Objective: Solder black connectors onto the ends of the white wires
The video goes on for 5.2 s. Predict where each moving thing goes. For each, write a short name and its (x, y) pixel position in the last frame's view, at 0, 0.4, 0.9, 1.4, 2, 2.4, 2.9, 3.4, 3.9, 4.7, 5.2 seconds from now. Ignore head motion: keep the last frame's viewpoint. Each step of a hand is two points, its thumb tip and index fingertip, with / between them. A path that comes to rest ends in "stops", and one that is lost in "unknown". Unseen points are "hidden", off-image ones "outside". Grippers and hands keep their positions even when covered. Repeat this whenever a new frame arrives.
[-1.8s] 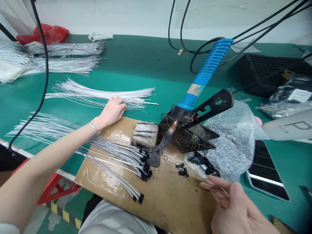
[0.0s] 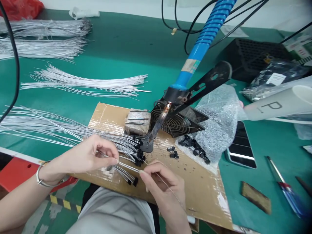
small bunch of white wires: (88, 144) (90, 149) (93, 146) (94, 147) (94, 147) stops
thin silver solder wire: (168, 187) (167, 185) (171, 175) (166, 175) (166, 174) (166, 174) (165, 173) (166, 172) (166, 174) (168, 171) (166, 173)
left hand: (121, 161)/(117, 167) (136, 166)/(135, 174) (138, 159)/(134, 166) (140, 159)/(135, 165) (139, 160)/(136, 167) (138, 162)/(137, 171) (136, 159)/(136, 167) (137, 155)/(135, 162) (137, 157)/(137, 164) stops
right hand: (141, 169)/(143, 181) (147, 165)/(142, 175) (157, 159)/(146, 163) (148, 161)/(142, 161) (146, 161)/(141, 164) (148, 164)/(143, 168) (149, 160)/(143, 164) (151, 159)/(143, 155) (146, 160)/(143, 162) (148, 163)/(146, 169) (148, 161)/(144, 163)

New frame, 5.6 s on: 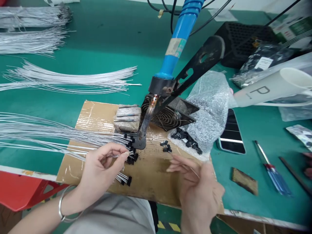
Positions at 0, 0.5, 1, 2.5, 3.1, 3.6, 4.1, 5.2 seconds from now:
thin silver solder wire: (196, 174) (185, 178) (177, 174) (168, 176) (162, 171) hidden hidden (163, 170)
small black connector: hidden (166, 149) (156, 158) (138, 155) (138, 145) (136, 142) (136, 143) (140, 141)
left hand: (125, 153)/(127, 154) (127, 154)/(128, 157) (128, 153)/(128, 157) (132, 152)/(133, 157) (134, 145)/(133, 149) (133, 141)/(132, 145) (133, 142)/(132, 145) (134, 138)/(135, 142)
right hand: (197, 160)/(172, 157) (166, 151)/(165, 150) (156, 154)/(156, 153) (163, 156)/(147, 145) (153, 152)/(153, 165) unknown

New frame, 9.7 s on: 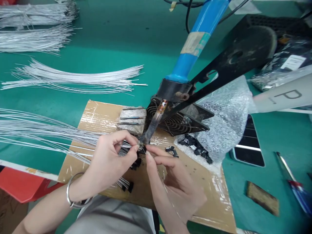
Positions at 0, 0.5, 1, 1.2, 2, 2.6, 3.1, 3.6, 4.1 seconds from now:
thin silver solder wire: (164, 185) (164, 185) (163, 184) (163, 184) (164, 183) (164, 183) (179, 181) (170, 184) (169, 185)
right hand: (147, 158)/(148, 162) (147, 159)/(149, 162) (147, 158)/(148, 159) (147, 158)/(147, 161) (147, 158)/(148, 158) (147, 158)/(147, 160) (172, 157)/(164, 161) (157, 159)/(156, 168) (157, 161)/(157, 171)

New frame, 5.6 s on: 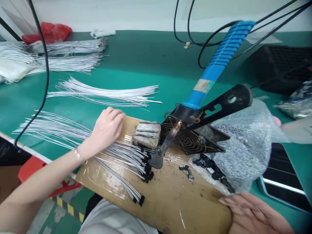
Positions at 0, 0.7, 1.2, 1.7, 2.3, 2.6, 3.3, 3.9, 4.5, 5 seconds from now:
thin silver solder wire: (253, 209) (258, 220) (182, 221) (181, 213) (181, 215) (178, 214) (188, 209) (178, 202) (178, 199) (177, 198)
small bunch of white wires: hidden (104, 98) (100, 148) (99, 151) (99, 151) (98, 156) (101, 157) stops
left hand: (122, 120)/(127, 121) (115, 97)/(116, 101) (116, 160)/(109, 163) (115, 161)/(109, 167) (118, 165)/(118, 168) (148, 185)/(147, 194) (151, 180)/(146, 186) (150, 177)/(144, 187) (149, 180)/(147, 191) (149, 180)/(147, 189)
right hand: (296, 226)/(243, 198) (270, 209)/(235, 198) (178, 196)/(167, 198) (153, 182)/(154, 195) (153, 184)/(155, 200) (155, 185)/(154, 196) (185, 183)/(155, 180) (156, 182)/(151, 184) (156, 184)/(152, 188) (158, 184)/(153, 185)

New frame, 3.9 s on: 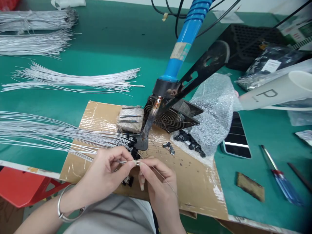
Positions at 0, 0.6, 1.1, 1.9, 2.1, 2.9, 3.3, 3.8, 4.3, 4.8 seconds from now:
thin silver solder wire: (161, 176) (161, 174) (160, 173) (161, 175) (161, 175) (161, 174) (162, 172) (162, 174) (178, 177) (198, 176)
left hand: (135, 160)/(131, 170) (135, 163)/(133, 173) (135, 163)/(134, 172) (132, 157)/(132, 164) (132, 157)/(133, 165) (132, 158)/(135, 166) (134, 160)/(136, 169) (131, 158)/(134, 166) (131, 155)/(132, 162) (130, 156)/(134, 159)
right hand: (141, 163)/(138, 166) (142, 165)/(138, 169) (143, 164)/(139, 166) (141, 161)/(137, 161) (140, 162)/(137, 161) (141, 162)/(138, 163) (142, 163)/(141, 171) (143, 161)/(139, 163) (167, 158)/(153, 155) (174, 152)/(177, 153)

